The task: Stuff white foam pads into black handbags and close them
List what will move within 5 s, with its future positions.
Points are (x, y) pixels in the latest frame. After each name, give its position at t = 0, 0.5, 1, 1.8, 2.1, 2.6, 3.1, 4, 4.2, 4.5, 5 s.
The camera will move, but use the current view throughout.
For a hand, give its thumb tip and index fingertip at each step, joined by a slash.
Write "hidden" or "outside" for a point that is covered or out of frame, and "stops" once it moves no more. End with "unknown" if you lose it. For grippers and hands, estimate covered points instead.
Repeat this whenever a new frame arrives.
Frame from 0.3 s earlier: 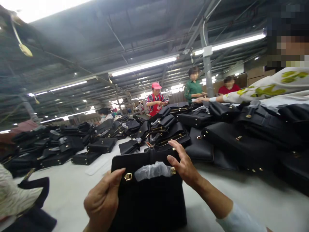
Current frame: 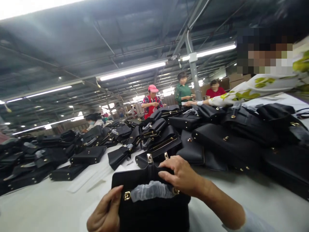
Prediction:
black handbag with gold clasp: (152, 200) (125, 220) outside outside outside outside outside (179, 206) (175, 212) (177, 207) (178, 203)
right hand: (160, 173)/(159, 170) (139, 197)/(136, 189) (135, 215)/(140, 203) outside outside (177, 157)/(179, 161) (169, 225)/(164, 200) (169, 193)/(172, 197) (150, 204)/(158, 205) (148, 210)/(147, 204) (153, 207)/(156, 198)

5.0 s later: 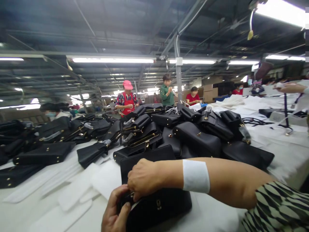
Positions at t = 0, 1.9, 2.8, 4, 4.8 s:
black handbag with gold clasp: (155, 192) (155, 181) (155, 181) (155, 181) (161, 187)
white foam pad: (107, 179) (93, 156) (145, 214) (168, 189) (163, 154)
left hand: (128, 199)/(126, 190) (89, 189)/(96, 179) outside/(151, 199) (166, 202)/(163, 192) (152, 190)/(152, 186)
right hand: (131, 200)/(134, 191) (94, 158)/(96, 147) (150, 194)/(144, 193) (176, 196)/(174, 183) (166, 154)/(163, 149)

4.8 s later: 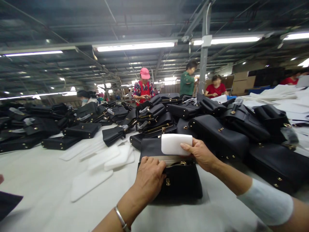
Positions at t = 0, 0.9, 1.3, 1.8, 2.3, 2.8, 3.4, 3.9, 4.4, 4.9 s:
black handbag with gold clasp: (171, 174) (170, 178) (170, 178) (170, 180) (170, 180) (170, 183) (171, 185) (170, 189) stops
white foam pad: (177, 144) (185, 152) (186, 153) (184, 156) (181, 160) (169, 166) (170, 172) hidden hidden hidden
left hand: (163, 175)/(163, 171) (160, 179)/(166, 173) (160, 180)/(163, 179) (161, 185)/(162, 185) (158, 194)/(157, 191) (152, 187)/(159, 185) (151, 189)/(157, 189) (156, 195)/(158, 192) (151, 191)/(155, 187) (148, 190)/(151, 190)
right hand: (181, 144)/(178, 139) (191, 151)/(186, 146) (192, 152)/(187, 147) (191, 155)/(185, 149) (189, 160)/(182, 155) (176, 165)/(177, 162) (177, 175)/(173, 171) (162, 188)/(157, 180) (162, 176)/(155, 179) (160, 185)/(160, 184)

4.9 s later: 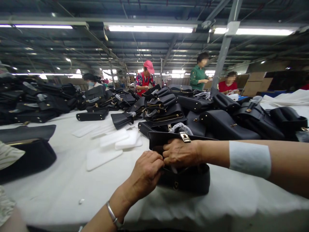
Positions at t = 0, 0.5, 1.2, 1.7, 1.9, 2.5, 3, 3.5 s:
black handbag with gold clasp: (180, 171) (179, 168) (179, 169) (177, 167) (177, 166) (176, 165) (178, 162) (181, 164)
left hand: (162, 168)/(165, 168) (158, 165)/(159, 154) (151, 159)/(154, 160) (152, 160)/(158, 159) (151, 160)/(157, 158) (150, 160)/(156, 156) (153, 154)/(157, 154) (186, 156)/(187, 160)
right hand: (172, 165)/(172, 165) (164, 161)/(167, 159) unknown

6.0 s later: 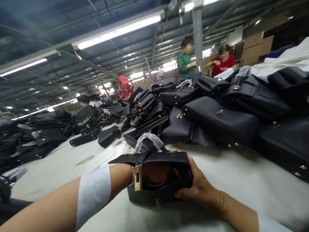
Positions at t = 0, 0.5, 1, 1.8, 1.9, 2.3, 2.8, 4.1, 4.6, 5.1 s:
black handbag with gold clasp: (157, 180) (165, 179) (159, 174) (164, 172) (163, 171) (159, 173) (159, 172) (161, 168) (163, 155) (188, 85)
right hand: (177, 193)/(180, 153) (176, 185)/(179, 165) (174, 178)/(178, 162) (179, 188)/(177, 173) (179, 188)/(178, 174) (177, 198)/(177, 172) (177, 193)/(178, 168) (176, 185)/(175, 166) (171, 152)/(171, 147) (153, 89)/(153, 88)

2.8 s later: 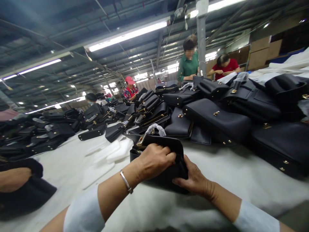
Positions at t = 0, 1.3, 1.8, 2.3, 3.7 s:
black handbag with gold clasp: (159, 166) (162, 164) (164, 152) (189, 88) (190, 84)
black handbag with gold clasp: (114, 132) (114, 132) (114, 132) (114, 132) (108, 133)
left hand: (173, 160)/(171, 159) (130, 142)/(132, 146) (128, 151)/(129, 159) (134, 154)/(133, 159) (123, 124)/(123, 125)
right hand: (175, 180)/(176, 160) (174, 173)/(174, 159) (170, 144)/(171, 141) (157, 91)/(157, 89) unknown

